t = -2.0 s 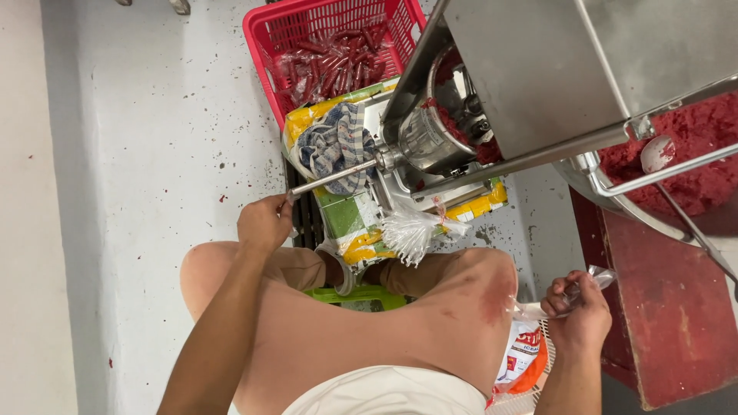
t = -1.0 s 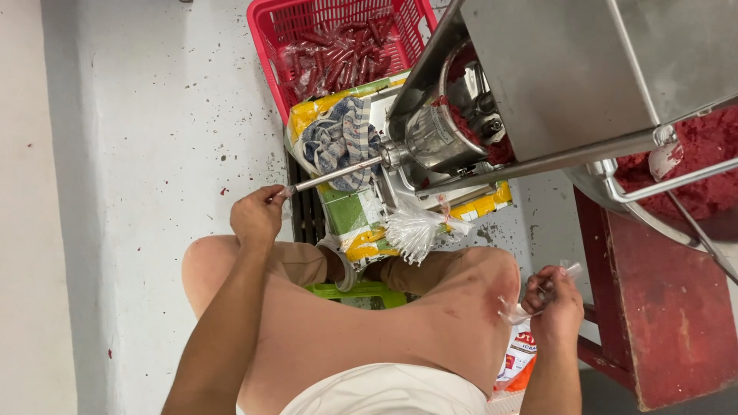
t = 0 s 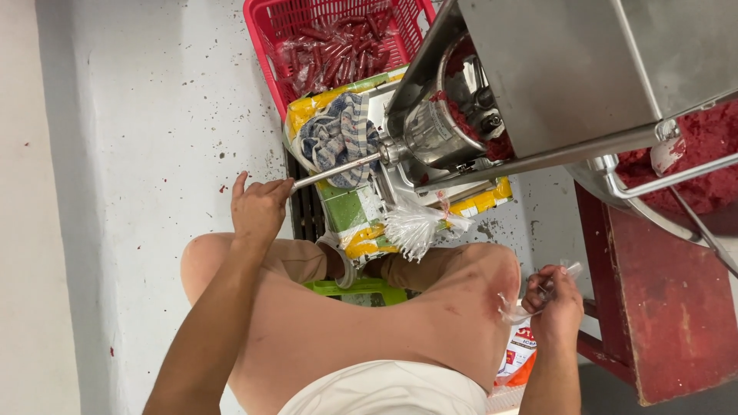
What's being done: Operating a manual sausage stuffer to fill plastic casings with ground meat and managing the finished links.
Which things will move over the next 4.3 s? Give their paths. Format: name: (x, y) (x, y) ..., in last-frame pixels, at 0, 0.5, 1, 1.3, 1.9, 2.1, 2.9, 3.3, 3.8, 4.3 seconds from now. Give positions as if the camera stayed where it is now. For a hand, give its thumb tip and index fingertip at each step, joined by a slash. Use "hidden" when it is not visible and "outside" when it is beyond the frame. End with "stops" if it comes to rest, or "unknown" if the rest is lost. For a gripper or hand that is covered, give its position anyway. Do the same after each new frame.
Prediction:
steel crank handle with black grip: (680, 176) (680, 176) (688, 185) (455, 314) (700, 373) (697, 369) (602, 230) stops
clear plastic casing: (296, 186) (326, 172) (315, 182) (350, 164) (324, 173) (317, 175) (289, 111) hidden hidden hidden
thin bunch of clear plastic casings: (542, 293) (573, 289) (697, 216) (708, 262) outside (737, 388) (484, 300) (391, 289) (384, 295) (380, 306)
left hand: (277, 196)/(292, 181) (340, 179)/(332, 172) (375, 168)/(359, 178) (376, 164)/(360, 176) (346, 172)/(332, 184) (340, 175)/(326, 187) (295, 134)/(277, 125) (391, 252)/(397, 239) (366, 264)/(373, 252) (376, 274)/(387, 260)
right hand: (557, 271)/(543, 275) (591, 266)/(574, 275) (679, 219)/(693, 235) (441, 344)/(448, 358) outside outside (488, 281)/(492, 269) (401, 272)/(382, 271) (383, 274)/(365, 275) (376, 277)/(356, 300)

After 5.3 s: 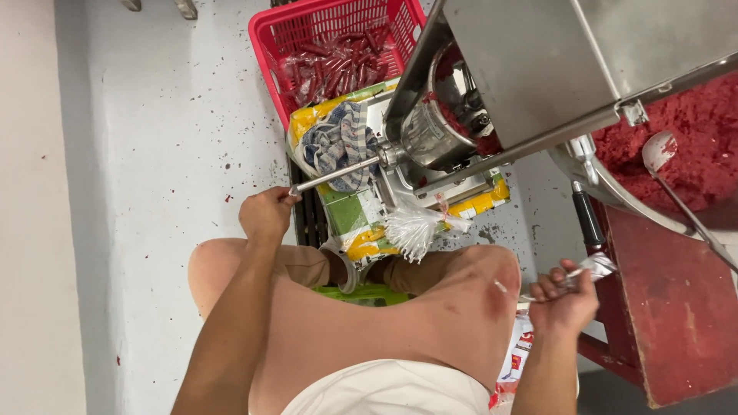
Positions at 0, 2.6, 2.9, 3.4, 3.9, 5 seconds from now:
steel crank handle with black grip: (585, 213) (499, 297) (526, 226) (515, 239) (515, 239) (505, 235)
thin bunch of clear plastic casings: (571, 280) (484, 264) (531, 266) (392, 283) (379, 277) (303, 189)
clear plastic casing: (293, 194) (291, 189) (266, 168) hidden hidden hidden
left hand: (296, 198)/(290, 192) (330, 177)/(330, 178) (290, 153)/(282, 170) (392, 250)/(414, 245) (369, 248)/(393, 233) (305, 196)/(301, 193)
right hand: (590, 271)/(569, 264) (532, 329)/(516, 319) (505, 270)/(523, 251) (393, 275)/(386, 285) (380, 265)/(370, 285) (489, 237)/(515, 229)

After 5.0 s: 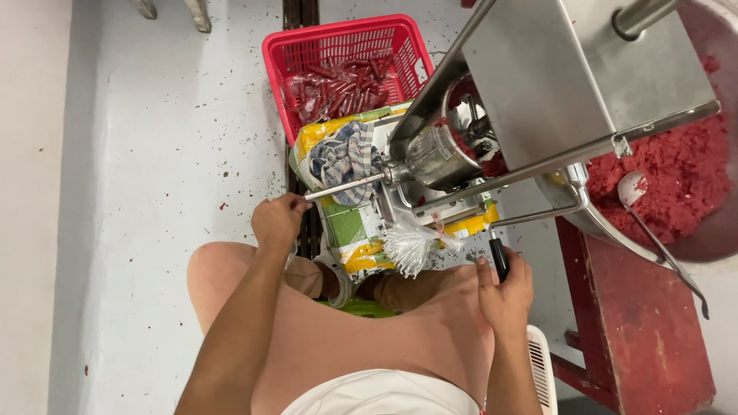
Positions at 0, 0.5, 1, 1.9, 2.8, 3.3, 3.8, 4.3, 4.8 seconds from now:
steel crank handle with black grip: (498, 254) (720, 312) (696, 205) hidden (492, 266) stops
thin bunch of clear plastic casings: (304, 201) (329, 192) (337, 190) (318, 192) hidden hidden hidden hidden hidden
large tied bundle of plastic casings: (411, 243) (411, 243) (411, 243) (411, 243) (426, 246) (414, 267) (403, 278) (417, 262) (408, 246)
handful of white plastic casings: hidden hidden hidden hidden hidden hidden hidden (403, 289) (362, 276)
left hand: (306, 207)/(302, 204) (379, 186)/(384, 187) (345, 190)/(345, 188) (337, 194)/(333, 188) (414, 239)/(422, 221) (407, 260)/(398, 247) (395, 278)/(390, 262) (415, 283)/(400, 293) (355, 293)/(357, 313)
right hand: (482, 257)/(505, 250) (573, 354)/(579, 311) (693, 228)/(712, 236) unknown

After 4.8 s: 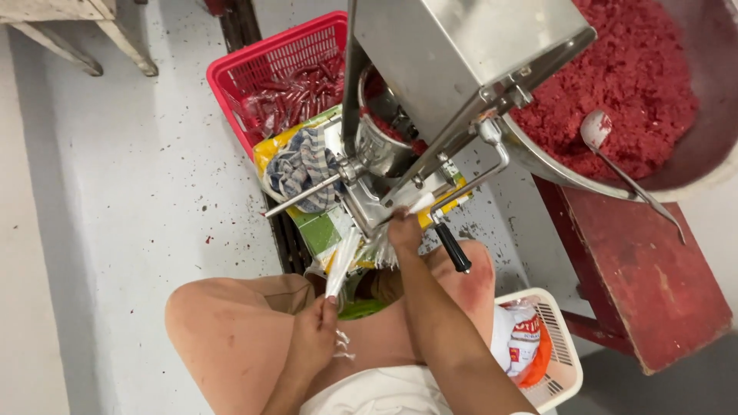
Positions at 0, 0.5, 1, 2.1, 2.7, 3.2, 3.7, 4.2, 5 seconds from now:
large tied bundle of plastic casings: (386, 239) (379, 246) (373, 244) stops
handful of white plastic casings: (338, 280) (313, 277) (323, 280) (352, 297) (360, 302) (376, 298) (447, 305) (472, 297) (475, 291)
clear plastic casing: hidden hidden hidden hidden (331, 292) (315, 268) (268, 221) stops
left hand: (334, 298)/(340, 317) (309, 296)/(312, 318) (318, 298)/(323, 314) (335, 300)/(337, 285) (316, 290)/(321, 284) (311, 247)/(307, 245) (271, 225)/(262, 221) (273, 225)/(266, 217) (275, 222)/(268, 212)
right hand: (401, 212)/(403, 219) (387, 226)/(405, 224) (393, 235)/(395, 227) (347, 266)/(329, 262) (331, 285)/(329, 277) (359, 267)/(355, 271) (449, 261)/(434, 265) (485, 254)/(465, 257) (490, 251)/(474, 256)

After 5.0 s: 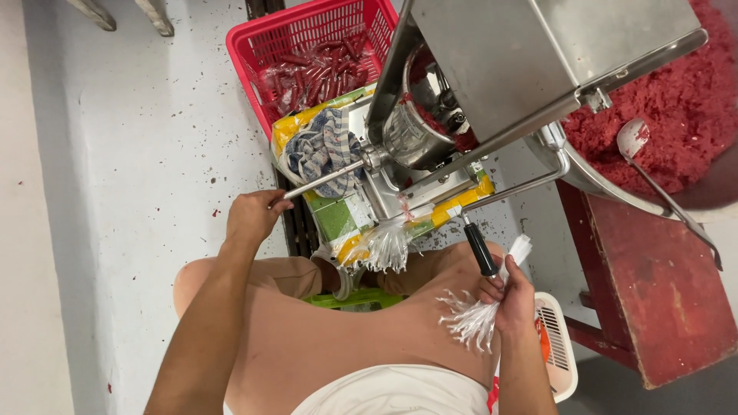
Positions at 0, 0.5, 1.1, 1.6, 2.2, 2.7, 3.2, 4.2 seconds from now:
steel crank handle with black grip: (479, 247) (441, 294) (675, 164) (516, 229) (515, 229) (568, 191) (454, 271) (454, 271)
handful of white plastic casings: (489, 295) (457, 300) (678, 165) (526, 234) (521, 230) (575, 229) (509, 295) (370, 304)
clear plastic casing: (285, 198) (304, 188) (324, 174) (322, 181) (292, 198) (282, 195) (274, 106) hidden
left hand: (288, 204)/(283, 193) (292, 200)/(301, 195) (354, 180)/(345, 183) (349, 184)/(346, 183) (326, 191)/(323, 187) (308, 193)/(309, 194) (265, 118)/(267, 124) (322, 264)/(338, 250)
right hand: (509, 256)/(491, 259) (445, 317)/(432, 324) (672, 185)/(678, 188) (507, 233)/(515, 248) (505, 233)/(516, 249) (585, 201)/(572, 212) (542, 266)/(515, 267) (348, 279)/(348, 270)

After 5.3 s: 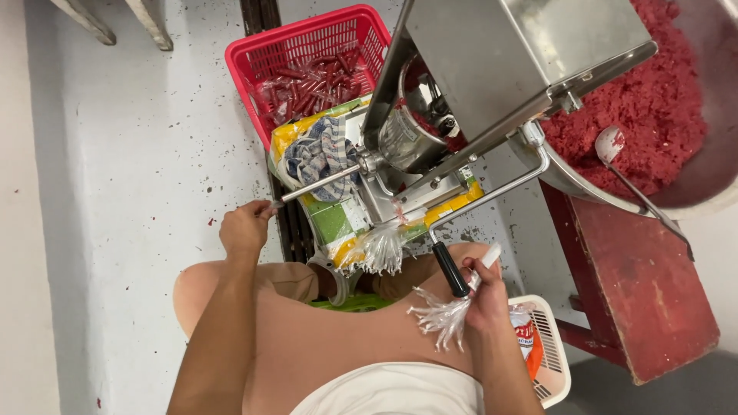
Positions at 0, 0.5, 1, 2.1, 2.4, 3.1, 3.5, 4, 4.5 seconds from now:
steel crank handle with black grip: (447, 265) (443, 294) (693, 139) (438, 273) (536, 209) (575, 194) stops
handful of white plastic casings: (459, 300) (459, 300) (687, 158) (442, 295) (547, 230) (377, 278) (368, 293) (423, 287) (534, 280)
clear plastic casing: (271, 209) (289, 199) (303, 193) (286, 204) (240, 214) hidden hidden hidden hidden
clear plastic casing: hidden hidden hidden hidden hidden hidden (345, 261) (284, 235) (275, 204)
left hand: (271, 212)/(268, 207) (302, 201)/(296, 200) (303, 198)/(301, 205) (311, 196)/(307, 204) (272, 214)/(266, 216) (367, 259)/(364, 244) (338, 256)/(343, 246) (284, 215)/(278, 215) (275, 208)/(270, 203)
right hand: (480, 255)/(470, 257) (433, 315)/(419, 297) (691, 184)/(662, 159) (425, 287)/(428, 298) (559, 207)/(538, 212) (364, 269)/(357, 263) (350, 272)/(342, 276) (432, 246)/(419, 250) (558, 254)/(545, 249)

